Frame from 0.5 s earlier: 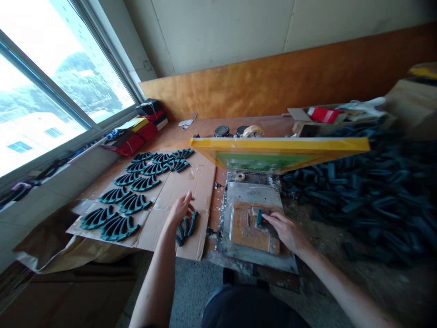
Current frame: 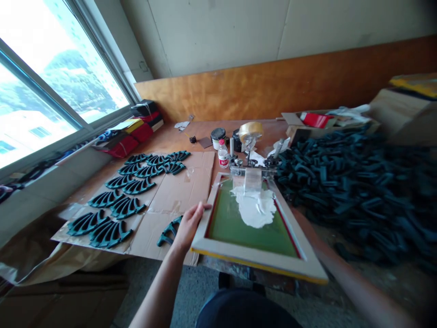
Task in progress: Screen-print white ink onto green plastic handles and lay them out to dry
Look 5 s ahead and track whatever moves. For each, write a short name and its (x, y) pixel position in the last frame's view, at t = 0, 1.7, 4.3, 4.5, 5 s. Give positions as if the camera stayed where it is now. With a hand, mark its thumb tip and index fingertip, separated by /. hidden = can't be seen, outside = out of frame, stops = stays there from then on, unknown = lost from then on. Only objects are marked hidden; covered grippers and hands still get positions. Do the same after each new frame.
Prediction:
screen-printing frame with green mesh and yellow edge: (251, 221) (263, 170) (200, 158) stops
bunch of green plastic handles: (169, 232) (169, 232) (167, 179) stops
left hand: (203, 204)/(210, 205) (195, 164)/(209, 168) (173, 187)/(171, 181) (171, 186)/(167, 180) (191, 170)/(193, 172)
right hand: (281, 213)/(272, 209) (270, 209)/(275, 211) unknown

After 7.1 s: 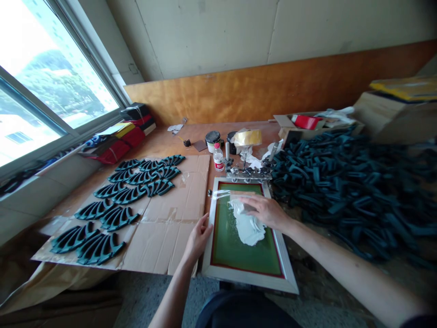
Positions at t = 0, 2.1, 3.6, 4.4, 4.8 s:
screen-printing frame with green mesh and yellow edge: (246, 233) (252, 226) (259, 182) (253, 165) (253, 165)
small ink squeegee: (249, 204) (249, 184) stops
green plastic handle: hidden hidden (258, 227) (212, 232) (184, 235)
left hand: (212, 225)/(208, 215) (203, 207)/(209, 207) (194, 172)/(206, 176) unknown
right hand: (250, 213)/(240, 203) (281, 211)/(273, 205) (271, 202)/(276, 203) (330, 221)/(345, 220) (271, 224)/(263, 216)

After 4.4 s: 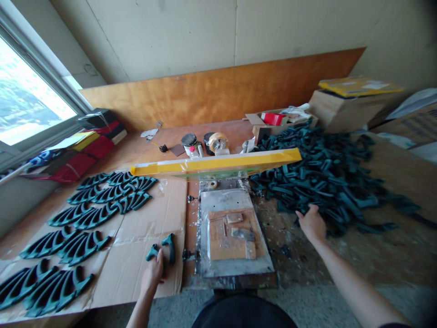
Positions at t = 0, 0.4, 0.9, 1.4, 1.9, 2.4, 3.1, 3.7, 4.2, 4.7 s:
screen-printing frame with green mesh and yellow edge: (220, 168) (220, 168) (226, 232) (224, 233) (224, 233) (227, 186) (224, 167) (224, 167) (227, 229) (224, 232)
small ink squeegee: (225, 185) (225, 185) (225, 185) (232, 232) (232, 227) (220, 167) (220, 167) (220, 167) (220, 167) (226, 238)
green plastic handle: (190, 243) (158, 254) stops
green plastic handle: hidden (244, 222) hidden hidden hidden (230, 229) (152, 255) (149, 265) stops
right hand: (300, 208)/(311, 205) (249, 221)/(241, 214) unknown

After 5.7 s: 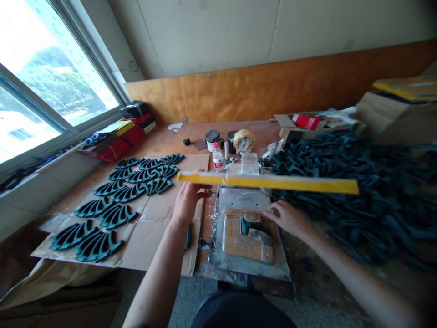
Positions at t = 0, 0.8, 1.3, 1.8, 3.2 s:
screen-printing frame with green mesh and yellow edge: (258, 182) (256, 165) (256, 165) (248, 228) (251, 216)
green plastic handle: (255, 226) (171, 250) stops
green plastic handle: hidden (300, 195) (254, 226) hidden hidden
left hand: (191, 173)/(203, 174) (171, 244)/(176, 250) unknown
right hand: (267, 211)/(273, 212) (301, 199)/(300, 195) (262, 227)/(251, 222) (280, 208)/(271, 200) (273, 180)/(273, 175)

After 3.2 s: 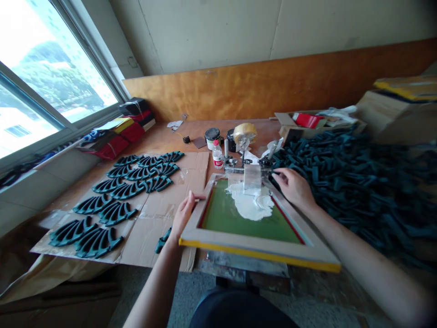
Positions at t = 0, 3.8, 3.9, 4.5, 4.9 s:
screen-printing frame with green mesh and yellow edge: (250, 214) (249, 220) (244, 230) stops
small ink squeegee: (252, 178) (252, 178) (252, 178) (248, 222) (248, 223)
left hand: (194, 193)/(205, 199) (200, 198)/(208, 201) (209, 220)/(206, 211) (209, 224)/(208, 216) (209, 223)/(207, 216)
right hand: (272, 178)/(272, 174) (280, 209)/(272, 203) (268, 197)/(267, 184) (255, 224)/(252, 226) (256, 226)/(251, 230)

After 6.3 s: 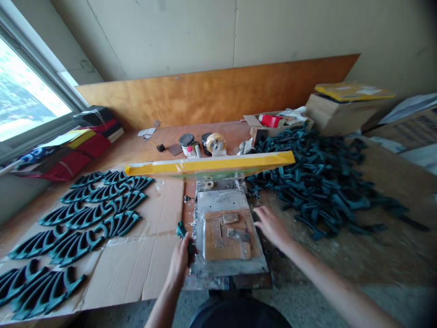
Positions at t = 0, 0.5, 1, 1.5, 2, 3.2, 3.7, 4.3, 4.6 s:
screen-printing frame with green mesh and yellow edge: (215, 169) (215, 169) (219, 231) stops
small ink squeegee: (215, 171) (215, 171) (215, 171) (220, 236) (225, 225) hidden hidden (223, 196) (221, 209)
green plastic handle: (185, 238) (161, 251) stops
green plastic handle: hidden (246, 220) hidden hidden hidden (145, 255) (150, 261) stops
green plastic handle: hidden hidden hidden hidden hidden (284, 197) (239, 218) hidden hidden
left hand: (188, 234)/(193, 244) (169, 210)/(171, 213) (169, 222)/(179, 220) (187, 238)/(185, 227) (187, 237)/(185, 227) (155, 248)/(155, 258) (163, 207)/(168, 215) (183, 237)/(183, 227) (187, 238)/(185, 227)
right hand: (259, 226)/(256, 219) (252, 219)/(249, 217) (251, 207)/(245, 202) (233, 228)/(231, 233) (228, 226)/(222, 222) (284, 192)/(280, 190) (243, 214)/(237, 211) (244, 199)/(242, 190) (226, 213)/(224, 214)

